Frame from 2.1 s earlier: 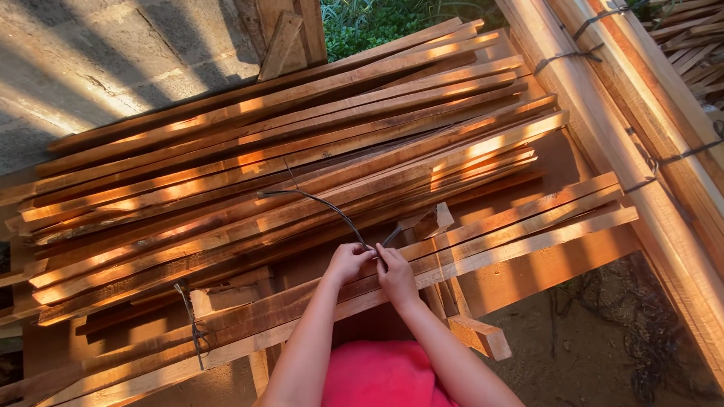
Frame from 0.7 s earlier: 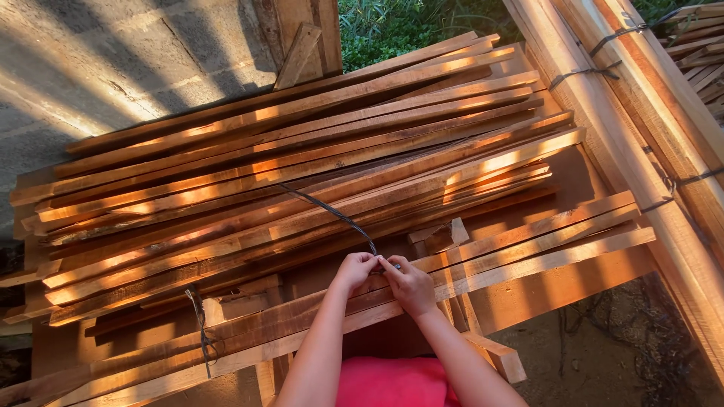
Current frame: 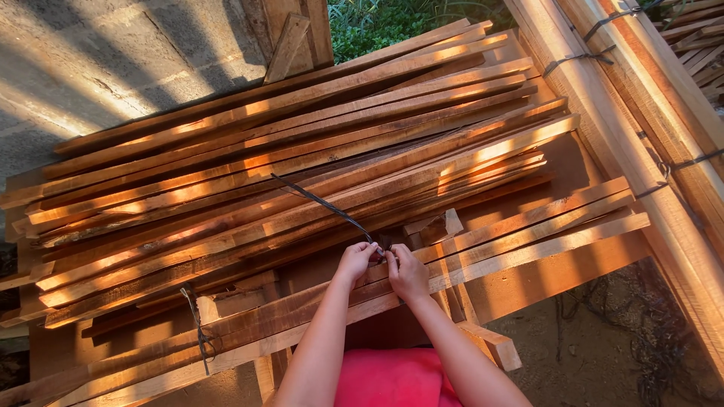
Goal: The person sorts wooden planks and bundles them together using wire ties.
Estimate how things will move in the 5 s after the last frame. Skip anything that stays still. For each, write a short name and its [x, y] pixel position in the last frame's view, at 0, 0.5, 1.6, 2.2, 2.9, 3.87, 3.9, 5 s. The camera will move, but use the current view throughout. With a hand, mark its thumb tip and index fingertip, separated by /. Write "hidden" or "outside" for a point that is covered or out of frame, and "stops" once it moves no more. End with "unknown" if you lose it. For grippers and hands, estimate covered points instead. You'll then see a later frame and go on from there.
black plastic tie strap: [379, 249] [379, 258] [376, 267] [383, 263] [384, 261] [379, 265] [379, 266] [383, 244]
left hand: [377, 243]/[380, 252] [377, 240]/[382, 247] [373, 250]/[377, 248] [388, 253]/[385, 260] [382, 249]/[385, 255] [386, 254]/[383, 262] [385, 252]/[383, 262] [383, 248]/[387, 255]
right hand: [387, 255]/[388, 252] [390, 268]/[388, 265] [385, 274]/[381, 273] [380, 278]/[380, 278] [379, 277]/[381, 277] [379, 275]/[382, 274] [379, 275]/[382, 274] [388, 237]/[382, 249]

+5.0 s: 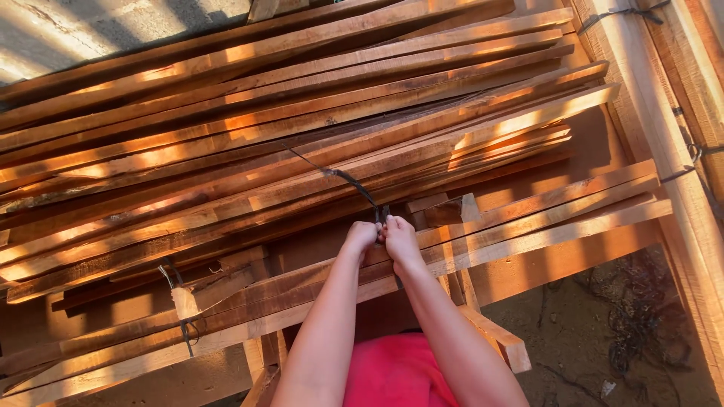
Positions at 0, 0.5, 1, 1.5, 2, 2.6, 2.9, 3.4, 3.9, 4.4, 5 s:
black plastic tie strap: [381, 224] [382, 241] [378, 223] [381, 238] [382, 235] [381, 229] [386, 230] [385, 234] [385, 236] [386, 237] [387, 241]
left hand: [380, 226]/[384, 234] [380, 223]/[385, 233] [380, 226]/[384, 233] [380, 221]/[385, 233] [378, 221]/[384, 230] [378, 211]/[379, 215] [383, 234]/[388, 229] [380, 237]/[381, 237] [381, 239]/[377, 237] [381, 238]/[381, 239] [385, 225]/[378, 231]
right hand: [387, 218]/[380, 230] [387, 258]/[386, 255] [384, 213]/[384, 222] [399, 263]/[388, 239] [388, 242]/[386, 238] [379, 239]/[384, 234] [387, 231]/[386, 234] [385, 239]/[394, 232] [389, 239]/[388, 236] [383, 245]/[393, 240] [393, 267]/[397, 267]

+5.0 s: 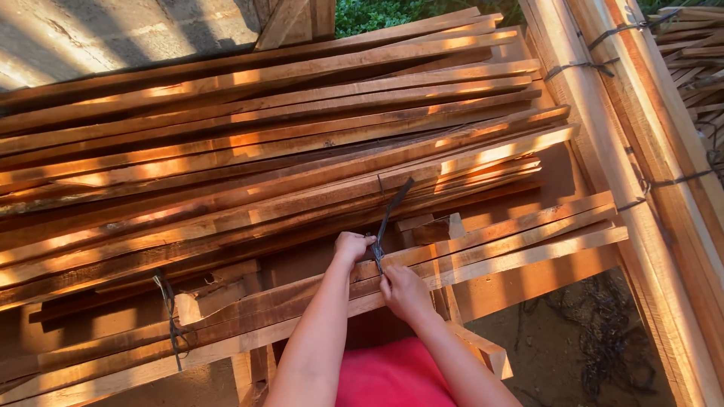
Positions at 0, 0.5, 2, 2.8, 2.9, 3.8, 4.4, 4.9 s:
bundle of wooden slats: [322, 297] [322, 297] [322, 297] [322, 297] [322, 297] [333, 291] [340, 293] [336, 296]
left hand: [375, 237]/[368, 243] [376, 231]/[370, 240] [372, 227]/[367, 234] [357, 234]/[351, 232] [346, 248]/[337, 241] [329, 279]/[314, 270] [381, 274]/[379, 266] [378, 289]/[378, 283]
right hand: [385, 277]/[389, 277] [389, 263]/[384, 266] [383, 279]/[386, 288] [390, 284]/[397, 269] [385, 280]/[392, 266] [388, 262]/[385, 247] stops

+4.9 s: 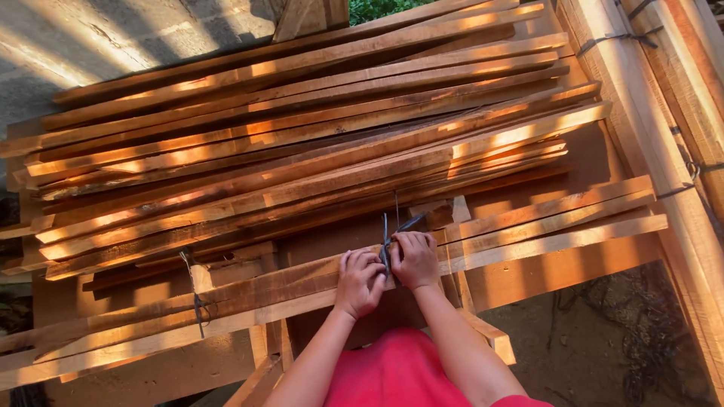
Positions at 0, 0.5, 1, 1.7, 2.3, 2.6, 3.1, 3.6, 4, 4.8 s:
bundle of wooden slats: [343, 280] [338, 282] [340, 279] [337, 278] [341, 279] [338, 284] [350, 311] [350, 309] [346, 323] [349, 316]
black plastic tie strap: [388, 248] [387, 249] [387, 250] [396, 236] [401, 239] [403, 245] [418, 296] [425, 295] [423, 306] [413, 298]
left hand: [382, 273]/[382, 268] [391, 284]/[381, 278] [394, 282]/[383, 283] [365, 305]/[333, 247] [361, 301]/[337, 250] [361, 306]/[331, 262] [337, 337]/[327, 301] [333, 331]/[329, 303] [339, 341]/[331, 322] [289, 327]/[318, 312]
right hand: [394, 244]/[393, 236] [396, 243]/[395, 237] [395, 243]/[395, 237] [346, 245]/[350, 241] [341, 285]/[366, 256] [341, 295]/[357, 255] [361, 328]/[360, 293] [368, 327]/[365, 294] [344, 346]/[357, 298] [315, 301]/[335, 300]

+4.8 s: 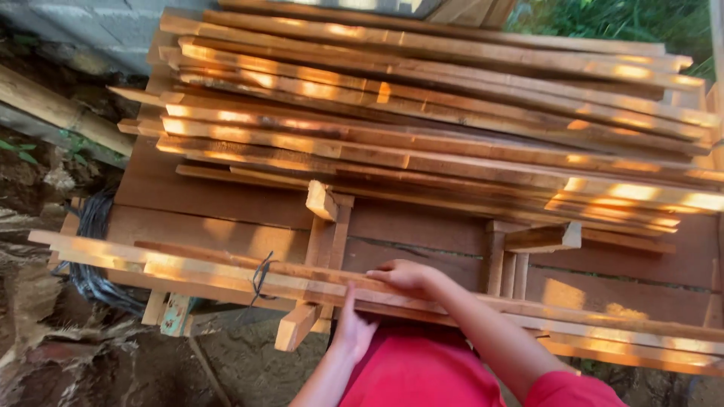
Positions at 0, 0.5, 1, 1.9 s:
black plastic tie strap: [469, 307] [462, 301] [459, 318] [461, 308]
left hand: [344, 284]/[367, 283] [330, 299]/[333, 287] [338, 290]/[347, 297] [360, 289]/[363, 291]
right hand: [370, 272]/[382, 280] [326, 287]/[338, 276] [381, 260]/[395, 277] [401, 274]/[421, 288]

